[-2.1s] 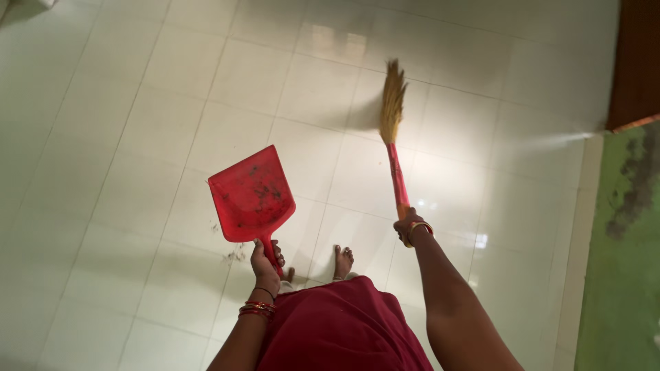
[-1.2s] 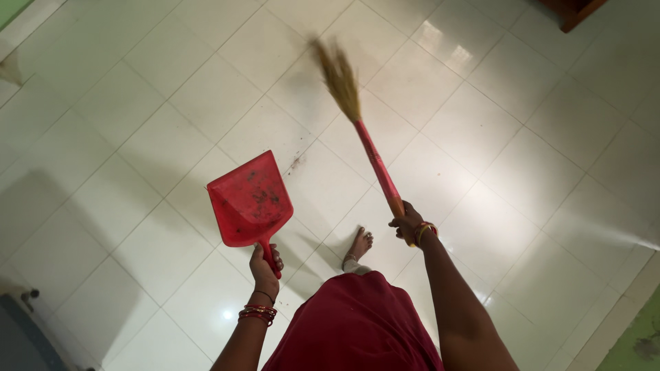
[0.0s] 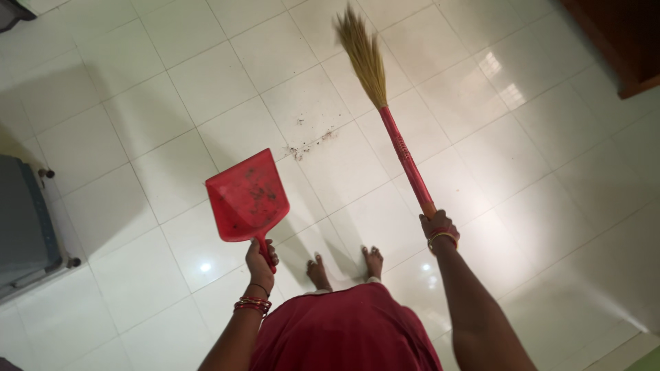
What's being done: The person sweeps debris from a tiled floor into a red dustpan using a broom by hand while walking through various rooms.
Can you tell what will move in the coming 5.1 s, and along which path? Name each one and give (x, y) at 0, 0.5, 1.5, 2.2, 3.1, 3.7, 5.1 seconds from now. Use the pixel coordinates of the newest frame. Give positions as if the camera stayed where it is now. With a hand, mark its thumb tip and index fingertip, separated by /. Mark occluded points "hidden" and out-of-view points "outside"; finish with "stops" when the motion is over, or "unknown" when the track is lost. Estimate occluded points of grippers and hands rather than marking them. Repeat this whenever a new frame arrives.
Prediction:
red plastic dustpan: (249, 200) (266, 203) (279, 236) (281, 236) (306, 216) (311, 215) (271, 177)
grass broom with red handle: (389, 122) (408, 123) (331, 198) (362, 185) (379, 176) (441, 141) (349, 137)
left hand: (253, 238)/(269, 242) (273, 240)/(291, 244) (294, 273)/(313, 271) (297, 272)/(316, 271) (315, 254)/(331, 256) (317, 254)/(334, 259) (273, 212)/(295, 215)
right hand: (420, 216)/(435, 219) (435, 197)/(445, 213) (410, 222)/(424, 219) (436, 227)/(450, 223) (453, 230)/(465, 235) (482, 207)/(498, 216) (402, 190)/(421, 190)

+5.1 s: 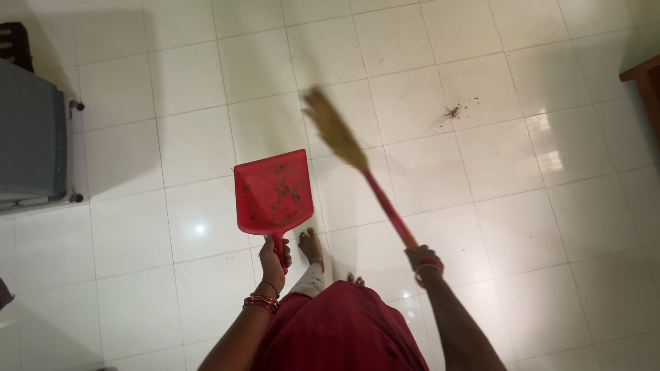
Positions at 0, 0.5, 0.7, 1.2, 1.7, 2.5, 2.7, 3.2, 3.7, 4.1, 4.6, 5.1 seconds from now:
red plastic dustpan: (274, 197) (254, 161) (248, 155) (246, 132) (260, 102) (278, 85) (268, 81) (246, 63) (217, 35) (203, 25) (183, 12) outside
grass broom with red handle: (367, 173) (395, 111) (349, 109) (288, 122) (385, 84) (342, 27) (305, 40) (333, 51) (380, 1) outside outside outside
left hand: (264, 234)/(286, 242) (250, 198)/(263, 206) (245, 191)/(259, 201) (246, 167)/(261, 177) (263, 137)/(278, 147) (283, 119)/(298, 127) (276, 116)/(290, 122) (252, 96)/(266, 103) (217, 69)/(232, 78) (203, 57)/(218, 67) (187, 45)/(203, 50) outside/(200, 1)
right hand: (402, 247)/(422, 252) (404, 193)/(419, 206) (377, 196)/(393, 205) (344, 176)/(357, 177) (414, 149)/(422, 167) (379, 103)/(392, 114) (349, 100)/(359, 115) (370, 112)/(387, 118) (375, 64)/(379, 83) (324, 47)/(330, 62) (275, 45)/(291, 56) (335, 15)/(343, 35)

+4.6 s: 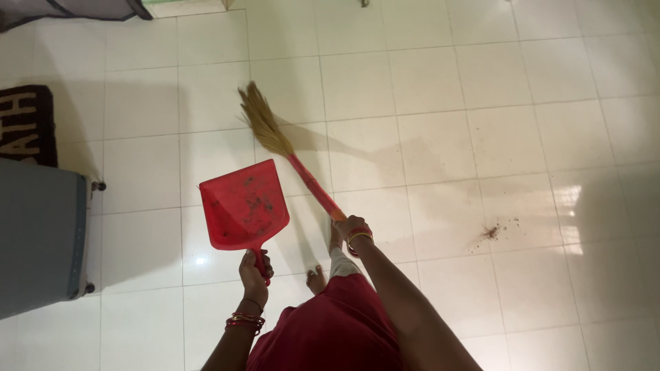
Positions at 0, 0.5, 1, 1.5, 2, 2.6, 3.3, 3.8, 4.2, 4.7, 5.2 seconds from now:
red plastic dustpan: (245, 208) (246, 156) (255, 130) (245, 96) (213, 56) (206, 39) outside outside outside (215, 8) (241, 12)
grass broom with red handle: (293, 159) (390, 131) (402, 80) (272, 66) (266, 66) (309, 22) outside outside outside (285, 0) (290, 39)
left hand: (248, 249)/(264, 253) (251, 196)/(267, 200) (259, 166)/(273, 167) (248, 133)/(262, 134) (210, 91)/(226, 97) (200, 72)/(216, 78) (197, 17)/(214, 25) (202, 17)/(219, 25) (190, 27)/(208, 37) (199, 39)/(214, 52) (215, 40)/(228, 57)
right hand: (334, 220)/(349, 227) (403, 197)/(408, 216) (412, 160)/(415, 173) (328, 136)/(341, 141) (299, 125)/(311, 133) (310, 87)/(319, 102) (287, 36)/(300, 47) (323, 15)/(323, 30) (323, 46)/(321, 57) (284, 76)/(289, 91) (298, 105)/(310, 115)

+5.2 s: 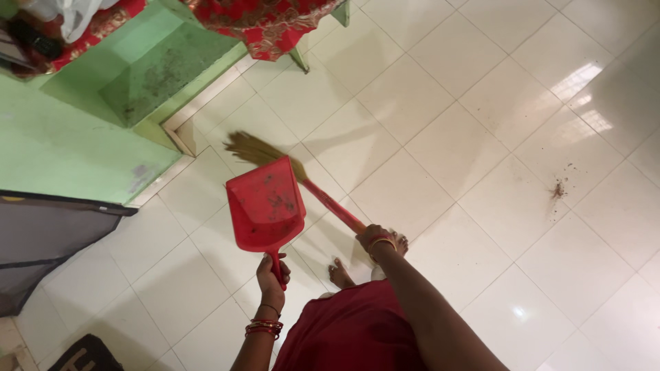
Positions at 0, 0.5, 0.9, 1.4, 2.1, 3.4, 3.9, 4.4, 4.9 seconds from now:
red plastic dustpan: (266, 208) (288, 192) (325, 171) (372, 145) (378, 131) (373, 53) (380, 40) stops
grass broom with red handle: (305, 182) (409, 152) (461, 132) (455, 174) (461, 107) (395, 51) (408, 4) (407, 3) outside
left hand: (264, 252)/(283, 256) (288, 233)/(305, 237) (320, 211)/(335, 218) (360, 183)/(372, 193) (366, 168)/(378, 178) (366, 83)/(377, 96) (378, 69)/(391, 80) (385, 67)/(398, 77) (388, 64)/(400, 74)
right hand: (356, 237)/(369, 236) (433, 217)/(442, 231) (464, 210)/(473, 221) (498, 259)/(512, 263) (498, 200)/(511, 209) (425, 109)/(435, 104) (443, 72)/(453, 81) (444, 52)/(456, 55) outside/(450, 2)

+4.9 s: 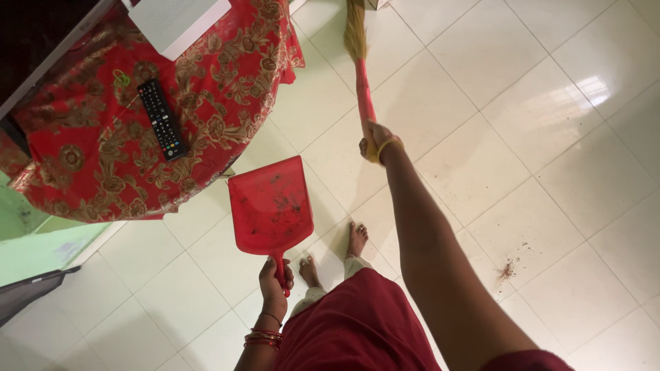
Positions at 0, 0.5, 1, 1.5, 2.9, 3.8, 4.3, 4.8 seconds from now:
red plastic dustpan: (271, 210) (273, 211) (269, 216) (253, 233) (282, 240) (352, 243) (365, 253) (363, 258)
grass broom with red handle: (361, 70) (321, 123) (335, 142) (398, 157) (423, 220) (446, 301) (452, 289) (423, 305)
left hand: (269, 255)/(286, 262) (268, 256)/(285, 263) (262, 261)/(278, 269) (242, 277)/(257, 284) (261, 279)/(274, 290) (321, 273)/(329, 288) (325, 273)/(328, 290) (320, 267)/(318, 284)
right hand: (369, 125)/(370, 135) (342, 216)/(347, 230) (357, 214)/(368, 223) (375, 228)/(377, 243) (407, 294)/(416, 306) outside outside outside

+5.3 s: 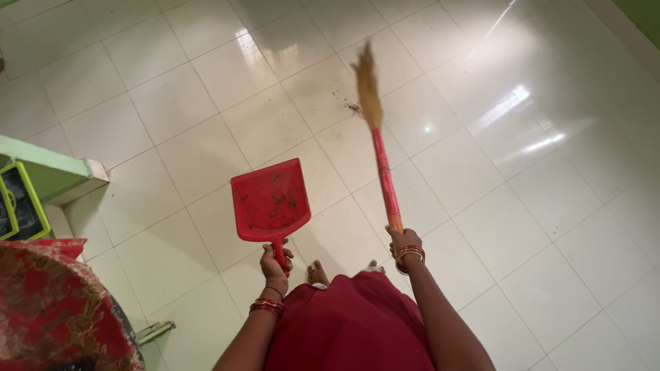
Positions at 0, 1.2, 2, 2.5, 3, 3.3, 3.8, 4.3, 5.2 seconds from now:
red plastic dustpan: (270, 204) (253, 213) (265, 190) (270, 176) (288, 146) (316, 125) (339, 110) (318, 97) (324, 42)
grass broom with red handle: (378, 142) (303, 169) (412, 170) (371, 145) (326, 115) (356, 91) (442, 90) (419, 85) (376, 24)
left hand: (263, 244)/(286, 241) (254, 247)/(274, 249) (269, 223)/(282, 225) (275, 209)/(288, 209) (294, 179)/(309, 178) (318, 157)/(333, 160) (342, 143)/(351, 146) (320, 127)/(329, 130) (319, 72)/(330, 78)
right hand: (387, 228)/(392, 239) (320, 234)/(325, 237) (384, 227)/(392, 229) (356, 215)/(368, 212) (373, 189)/(373, 173) (403, 183)/(405, 164) (436, 178)/(447, 168) (416, 156)/(423, 152) (400, 104)/(409, 93)

